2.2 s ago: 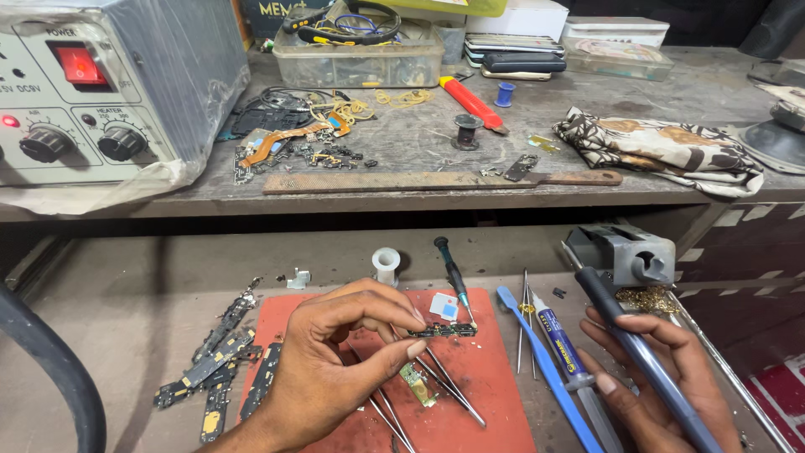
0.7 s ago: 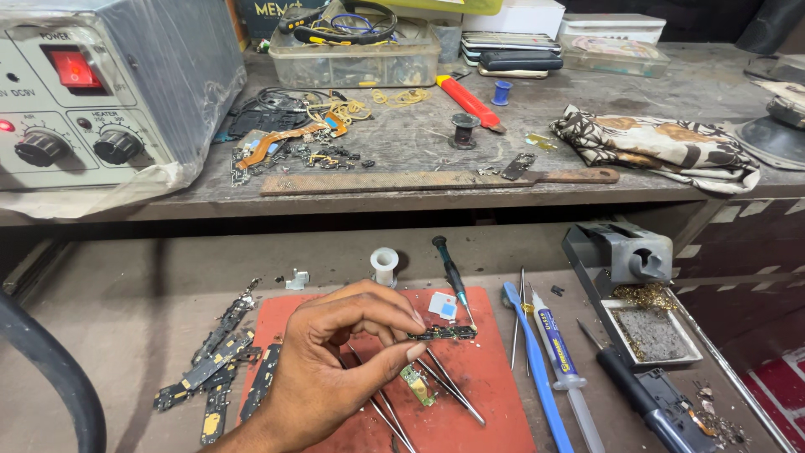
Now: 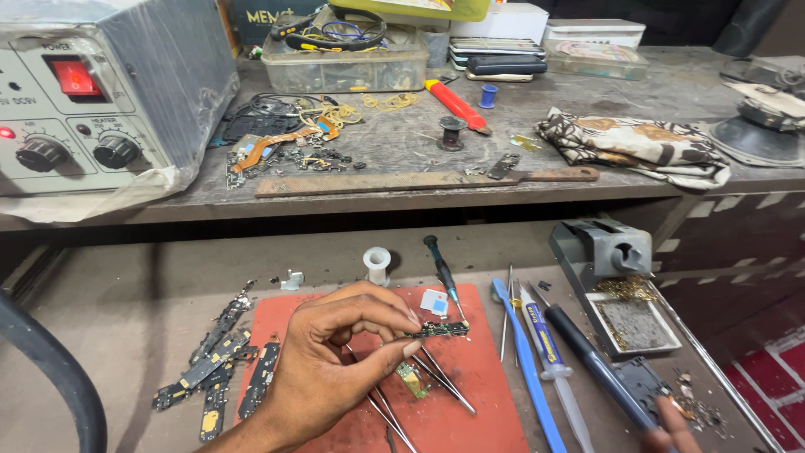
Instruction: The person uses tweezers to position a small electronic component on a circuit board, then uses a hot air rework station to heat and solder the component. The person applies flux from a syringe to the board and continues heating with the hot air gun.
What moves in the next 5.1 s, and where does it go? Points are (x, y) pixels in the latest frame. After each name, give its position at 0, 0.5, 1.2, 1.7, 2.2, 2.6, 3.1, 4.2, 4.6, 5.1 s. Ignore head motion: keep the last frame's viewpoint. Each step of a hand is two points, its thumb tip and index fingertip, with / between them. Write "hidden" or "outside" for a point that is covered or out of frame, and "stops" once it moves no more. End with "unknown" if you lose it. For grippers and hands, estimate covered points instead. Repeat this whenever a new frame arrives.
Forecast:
dark blue soldering iron: (596, 367) (607, 375) (597, 375) (527, 311) stops
small green circuit board: (438, 330) (444, 335) (439, 331) (400, 288) (407, 291) (427, 302) (424, 294) (434, 317) (434, 320) (436, 327)
metal tweezers: (444, 379) (444, 379) (444, 379) (444, 379) (447, 362) (493, 377) (514, 375) (513, 366) (511, 367) (496, 393)
left hand: (408, 351)/(413, 334) (411, 354)/(414, 342) (407, 349)/(410, 339) (378, 305)/(379, 284) (385, 314)/(386, 291) (407, 322)/(407, 302) (407, 310)/(411, 289) (411, 331)/(413, 315) (411, 336)/(415, 314) (412, 341)/(414, 328)
right hand: (709, 430)/(656, 394) (710, 444)/(680, 395) (687, 439)/(645, 403) (444, 398)/(457, 362) (480, 373)/(485, 362) (503, 368)/(505, 357) (472, 378)/(475, 357) (478, 349)/(498, 304) (476, 352)/(491, 314) (464, 367)/(472, 346)

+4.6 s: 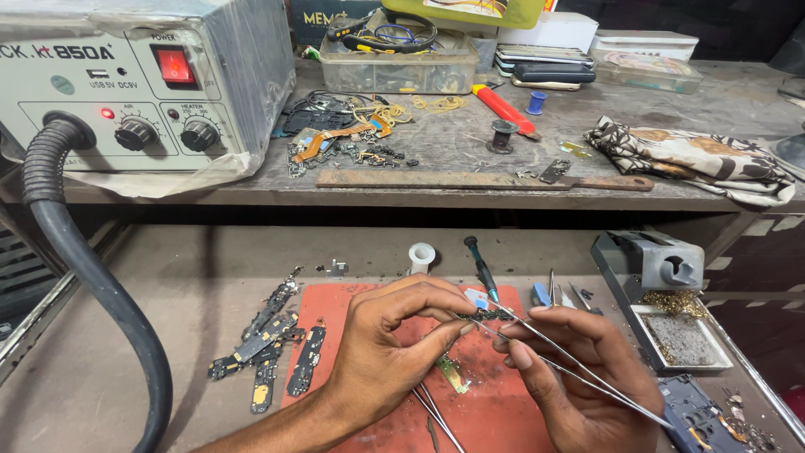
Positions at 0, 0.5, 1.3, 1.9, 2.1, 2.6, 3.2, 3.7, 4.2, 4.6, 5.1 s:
small green circuit board: (485, 316) (487, 323) (497, 332) (509, 356) (503, 347) (503, 345) (499, 351) (509, 349) (509, 349) (503, 351) (499, 352)
metal tweezers: (572, 365) (570, 386) (606, 370) (627, 361) (623, 355) (642, 381) (630, 356) (630, 356) (630, 371) (634, 394) (542, 362)
left hand: (462, 330)/(467, 309) (462, 335)/(465, 322) (469, 343)/(471, 329) (470, 357)/(479, 341) (472, 351)/(479, 335) (471, 352)/(478, 334) (472, 351)/(482, 321) (468, 348)/(482, 328) (470, 348)/(484, 332) (467, 350)/(482, 333) (467, 355)/(480, 336)
right hand: (524, 351)/(540, 315) (513, 365)/(524, 344) (536, 363)/(540, 341) (546, 365)/(544, 355) (553, 366)/(547, 346) (554, 380)/(561, 348) (566, 357)/(564, 326) (564, 362)/(561, 335) (559, 369)/(556, 336) (550, 388)/(543, 367) (554, 400)/(536, 383)

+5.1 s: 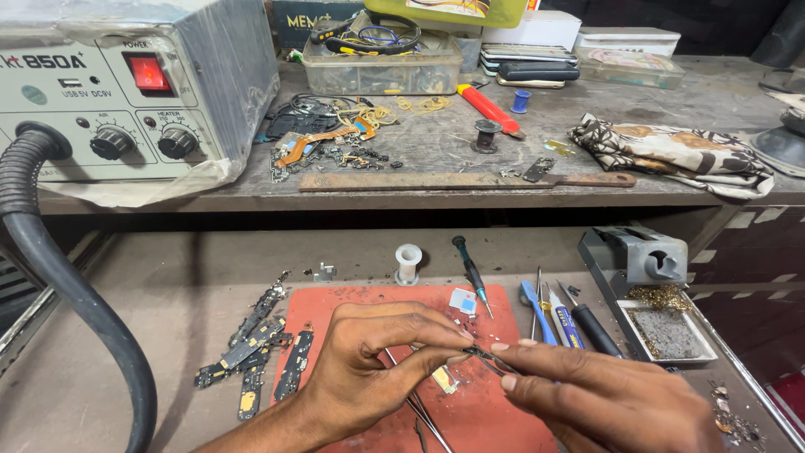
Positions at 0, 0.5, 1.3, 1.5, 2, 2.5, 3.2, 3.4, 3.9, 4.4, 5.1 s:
small green circuit board: (484, 354) (466, 341) (467, 346) (467, 348) (469, 338) (472, 310) (484, 330) (479, 330) (481, 332) stops
metal tweezers: (506, 367) (484, 358) (490, 361) (545, 404) (559, 412) (607, 347) (584, 348) (581, 348) (582, 348) (583, 350) (595, 349)
left hand: (453, 357)/(465, 338) (442, 346)/(456, 329) (441, 352)/(456, 334) (443, 353)/(456, 337) (449, 343)/(460, 326) (432, 316)/(443, 296) (457, 356)/(460, 330) (458, 350)/(448, 285) (459, 356)/(445, 279) (461, 360)/(445, 288) (461, 348)/(447, 283)
right hand: (541, 400)/(522, 383) (517, 396)/(503, 375) (511, 384)/(503, 375) (501, 384)/(502, 370) (513, 376)/(496, 347) (549, 349)/(540, 318) (527, 349)/(513, 319) (526, 345)/(516, 325) (525, 343)/(515, 327) (529, 344)/(519, 334) (533, 343)/(528, 332)

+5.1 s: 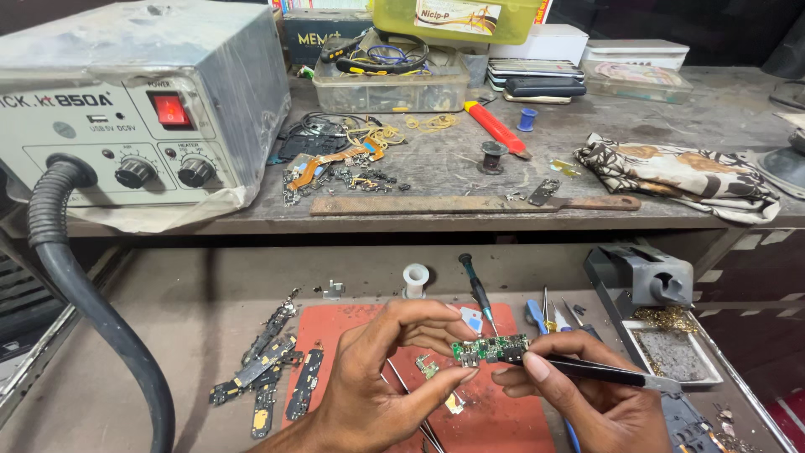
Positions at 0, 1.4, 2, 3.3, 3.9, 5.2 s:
small green circuit board: (491, 350) (478, 320) (430, 294) (448, 292) (441, 273) (400, 229)
metal tweezers: (597, 371) (560, 377) (511, 382) (490, 386) (504, 406) (504, 406)
left hand: (466, 371)/(453, 309) (448, 352)/(440, 305) (402, 327)/(401, 294) (413, 320)/(417, 289) (412, 301)/(412, 276) (384, 258)/(381, 237)
right hand: (536, 362)/(531, 350) (519, 370)/(502, 343) (492, 378)/(495, 360) (496, 401)/(499, 363) (475, 281)/(480, 241) (438, 211)/(427, 191)

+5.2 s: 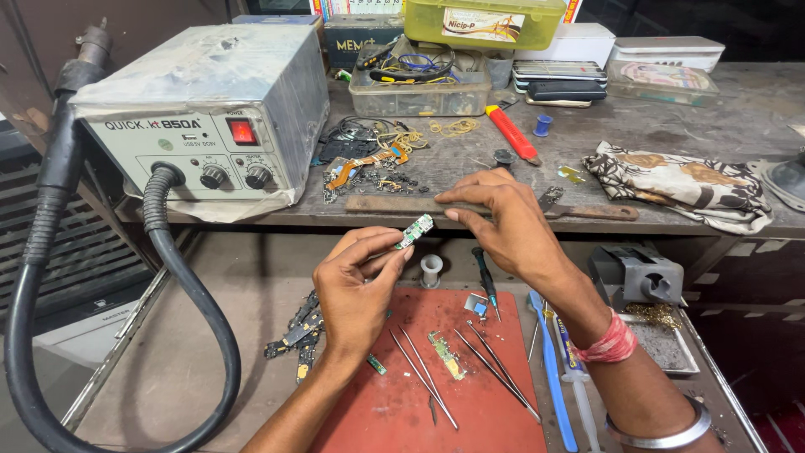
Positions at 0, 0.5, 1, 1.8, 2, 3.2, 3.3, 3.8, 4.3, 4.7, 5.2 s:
black hot air gun with hose: (70, 113) (70, 113) (70, 113) (70, 113) (70, 113) (70, 113) (70, 113) (68, 107) (49, 80) (104, 82) (232, 134)
left hand: (403, 251)/(401, 235) (414, 240)/(408, 225) (409, 241)/(411, 225) (414, 240)/(415, 225) (414, 239)/(418, 224) (127, 177)/(92, 164) (103, 182)/(58, 157) (69, 167)/(27, 128) (26, 130)/outside (40, 136)/(18, 72) (157, 180)/(157, 115)
right hand: (448, 215)/(440, 198) (448, 219)/(440, 200) (450, 221)/(445, 200) (456, 224)/(449, 207) (456, 224)/(449, 208) (219, 161)/(203, 86) (218, 153)/(207, 93) (236, 129)/(221, 97) (235, 131)/(219, 97) (229, 154)/(211, 89) (234, 163)/(212, 94)

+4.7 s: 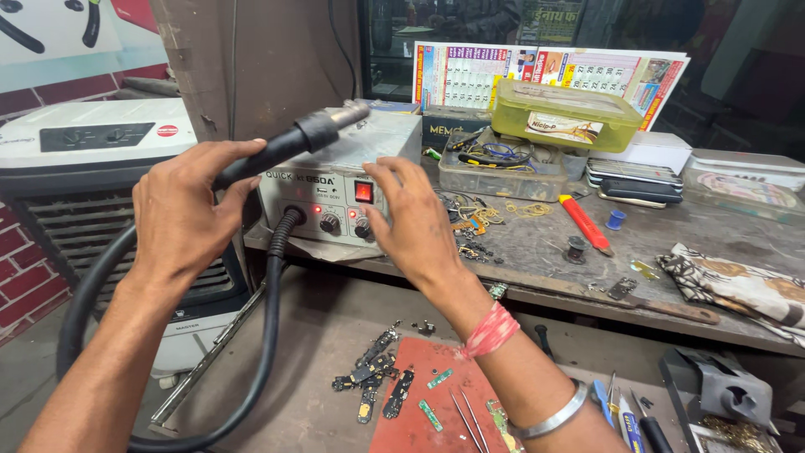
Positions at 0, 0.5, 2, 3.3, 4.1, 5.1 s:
metal tweezers: outside outside outside outside (543, 446) (613, 306)
black hot air gun with hose: (287, 147) (370, 196) (463, 177) stops
left hand: (256, 182)/(260, 142) (330, 224)/(349, 182) (471, 141)/(462, 157) (483, 152)/(477, 158) (479, 151)/(475, 167) (482, 152)/(476, 169)
right hand: (366, 210)/(369, 164) (380, 219)/(384, 172) (513, 217)/(525, 188) (544, 446)/(564, 428) (575, 451)/outside (653, 283)/(642, 284)

